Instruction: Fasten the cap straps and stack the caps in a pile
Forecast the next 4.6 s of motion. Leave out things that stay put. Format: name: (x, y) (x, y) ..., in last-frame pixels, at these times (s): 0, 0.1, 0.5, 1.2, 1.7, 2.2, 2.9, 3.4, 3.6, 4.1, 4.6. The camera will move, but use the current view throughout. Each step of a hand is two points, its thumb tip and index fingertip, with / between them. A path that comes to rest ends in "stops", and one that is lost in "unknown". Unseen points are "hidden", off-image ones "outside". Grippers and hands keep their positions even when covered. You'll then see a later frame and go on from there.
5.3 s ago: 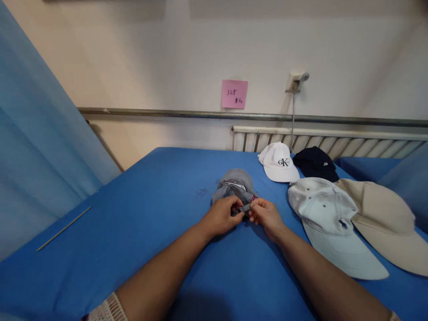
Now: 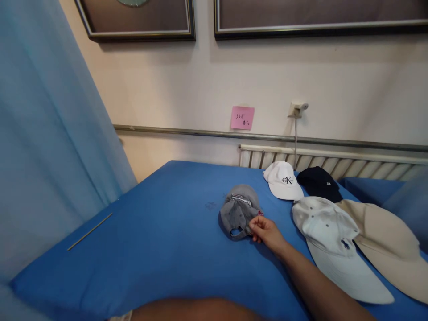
right hand: (248, 223)/(251, 227) (249, 224)/(253, 227) (252, 219)/(253, 224) (250, 220)/(252, 223) (251, 220)/(252, 223) (253, 219)/(253, 224) (257, 215)/(258, 218) (250, 229)/(249, 229) (249, 234)/(248, 231) (250, 232)/(248, 229) (258, 221)/(254, 212)

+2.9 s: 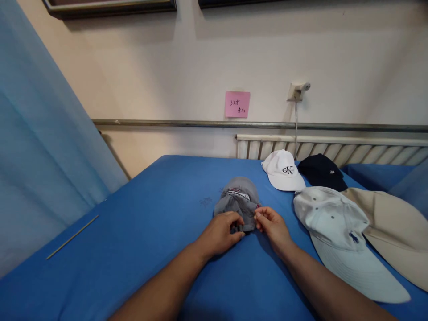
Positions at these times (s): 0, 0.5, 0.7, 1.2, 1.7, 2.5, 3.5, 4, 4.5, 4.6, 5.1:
grey baseball cap with 'Always' lettering: (237, 201) (238, 206) (238, 205) (237, 208) (236, 210) (245, 227) (244, 243) (247, 258) (248, 260) (247, 261) (245, 258)
left hand: (243, 237)/(245, 229) (234, 231)/(238, 227) (235, 249)/(239, 245) (226, 248)/(229, 247) (219, 212)/(219, 209) (214, 203)/(221, 203) (238, 225)/(239, 220) (235, 218)/(239, 211) (239, 226)/(244, 216) (238, 226)/(244, 215) (232, 213)/(233, 202)
right hand: (255, 212)/(256, 214) (247, 227)/(247, 226) (247, 232)/(245, 228) (248, 230)/(246, 227) (256, 217)/(252, 208) (234, 263)/(234, 257) (250, 242)/(251, 234) (249, 236)/(247, 234) (255, 244)/(254, 246) (256, 242)/(254, 244) (256, 234)/(257, 236)

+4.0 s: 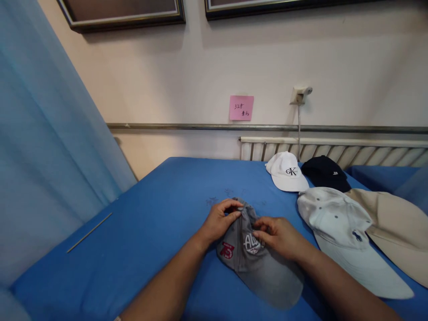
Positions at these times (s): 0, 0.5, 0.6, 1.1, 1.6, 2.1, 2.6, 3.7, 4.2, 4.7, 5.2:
grey baseball cap with 'Always' lettering: (253, 252) (254, 255) (253, 256) (251, 253) (252, 255) (252, 253) (248, 248) stops
left hand: (241, 215)/(245, 209) (245, 223)/(250, 214) (244, 223)/(250, 213) (239, 210)/(239, 201) (237, 229)/(240, 229) (230, 209)/(229, 212) (221, 197)/(221, 196) (234, 207)/(239, 198) (227, 214)/(226, 211) (221, 200)/(225, 201) (220, 225)/(221, 229)
right hand: (255, 232)/(253, 231) (260, 241)/(259, 243) (261, 239)/(259, 241) (262, 231)/(262, 232) (261, 235)/(260, 237) (259, 231)/(260, 234) (257, 226)/(260, 230) (259, 214)/(263, 223) stops

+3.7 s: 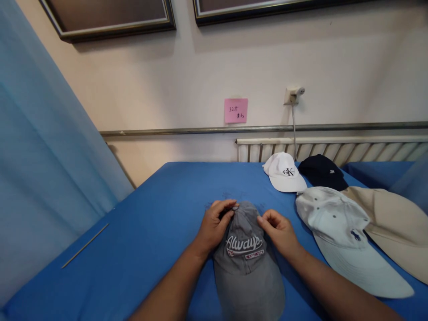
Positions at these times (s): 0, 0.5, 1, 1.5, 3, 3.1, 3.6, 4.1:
grey baseball cap with 'Always' lettering: (246, 257) (246, 257) (245, 253) (245, 254) (240, 245) (239, 244) (241, 242) (242, 237)
left hand: (232, 212)/(237, 203) (226, 220)/(224, 217) (220, 206)/(224, 206) (220, 231)/(221, 235) (220, 207)/(218, 208) (224, 210)/(225, 207) (242, 202)/(244, 200) (238, 197)/(239, 193)
right hand: (258, 218)/(263, 227) (260, 219)/(266, 229) (261, 217)/(266, 227) (260, 217)/(265, 227) (261, 216)/(265, 225) (260, 216)/(264, 225) (262, 212)/(265, 221) (273, 203)/(269, 212)

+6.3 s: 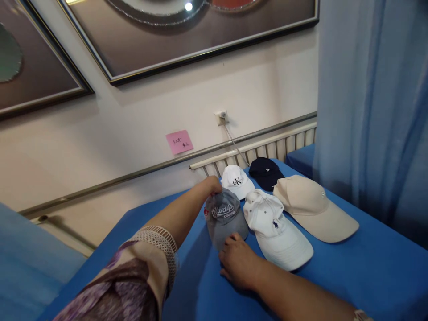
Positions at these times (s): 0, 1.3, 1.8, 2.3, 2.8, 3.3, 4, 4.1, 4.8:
right hand: (219, 274)/(224, 263) (217, 271)/(218, 265) (218, 267)/(222, 269) (218, 268)/(222, 271) (219, 270)/(222, 272) (222, 258)/(214, 250) (205, 211)/(215, 184) (208, 205)/(217, 178) (225, 195)/(229, 171)

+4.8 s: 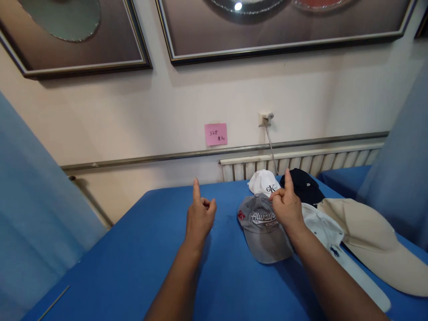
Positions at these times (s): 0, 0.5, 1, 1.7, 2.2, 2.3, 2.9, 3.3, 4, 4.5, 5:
grey baseball cap with 'Always' lettering: (263, 226) (263, 226) (263, 226) (263, 226) (266, 222) (266, 221) (239, 207) (244, 239) (239, 231) (234, 232) (230, 231)
left hand: (214, 200)/(194, 180) (217, 203)/(199, 181) (233, 240)/(234, 228) (237, 235)/(239, 230) (259, 198)/(252, 194) (256, 197)/(253, 196) (227, 185)/(233, 187) (231, 219)/(239, 220) (241, 249)/(242, 243) (228, 237)/(229, 238) (221, 236)/(221, 230)
right hand: (278, 196)/(288, 171) (277, 197)/(284, 172) (257, 229)/(251, 215) (253, 261)/(244, 260) (256, 255)/(246, 252) (257, 253)/(247, 250) (258, 255)/(247, 253) (260, 248)/(252, 246) (266, 239)/(260, 235) (250, 270)/(241, 251) (244, 244)/(244, 245)

